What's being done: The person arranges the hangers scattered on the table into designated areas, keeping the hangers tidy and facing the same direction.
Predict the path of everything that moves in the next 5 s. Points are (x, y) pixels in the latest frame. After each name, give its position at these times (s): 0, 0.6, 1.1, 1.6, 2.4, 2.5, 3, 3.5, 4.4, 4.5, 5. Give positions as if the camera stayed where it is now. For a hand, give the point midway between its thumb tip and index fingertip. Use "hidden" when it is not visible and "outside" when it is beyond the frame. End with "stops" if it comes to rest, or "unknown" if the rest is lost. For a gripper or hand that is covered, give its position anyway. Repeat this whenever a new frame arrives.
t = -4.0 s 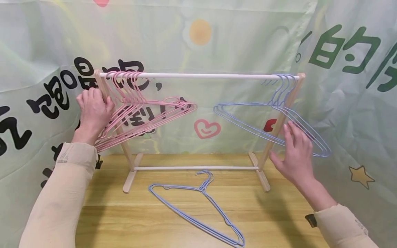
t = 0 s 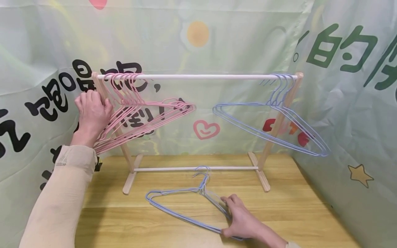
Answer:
blue wire hanger: (196, 204) (197, 189) (205, 172) (222, 152) (248, 124) (254, 120) (261, 111) (256, 124) stops
right hand: (224, 217) (226, 203) (236, 189) (251, 173) (278, 145) (281, 141) (287, 130) (283, 136) (280, 138) stops

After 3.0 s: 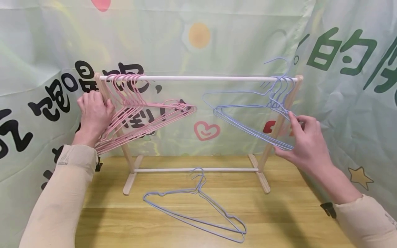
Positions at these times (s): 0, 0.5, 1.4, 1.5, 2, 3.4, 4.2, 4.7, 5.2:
blue wire hanger: (262, 113) (256, 125) stops
right hand: (288, 132) (283, 138) (281, 140) (280, 140) (280, 141) (231, 186) (214, 209) stops

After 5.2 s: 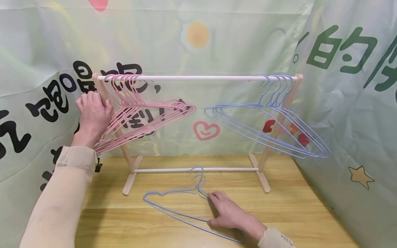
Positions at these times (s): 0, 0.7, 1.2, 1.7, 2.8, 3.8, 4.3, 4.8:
blue wire hanger: (194, 205) (193, 199) (192, 195) (191, 186) (216, 145) (241, 121) (244, 124) (247, 127)
right hand: (211, 209) (212, 206) (212, 204) (215, 196) (239, 161) (259, 133) (261, 133) (265, 134)

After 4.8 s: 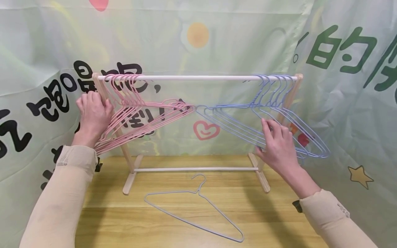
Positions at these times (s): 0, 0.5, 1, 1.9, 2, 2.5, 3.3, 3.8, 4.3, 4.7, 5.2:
right hand: (265, 134) (273, 132) (266, 140) (232, 177) (229, 181) (218, 199) (217, 216) (219, 212) (219, 214) (220, 216) (220, 217)

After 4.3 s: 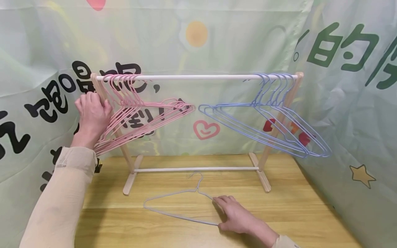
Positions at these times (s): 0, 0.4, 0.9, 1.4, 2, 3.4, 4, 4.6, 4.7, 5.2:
blue wire hanger: (194, 205) (193, 209) (194, 207) (192, 205) (195, 191) (227, 118) (243, 111) (242, 117) (242, 117) (241, 123)
right hand: (220, 214) (220, 216) (221, 217) (221, 212) (226, 203) (259, 136) (271, 127) (269, 129) stops

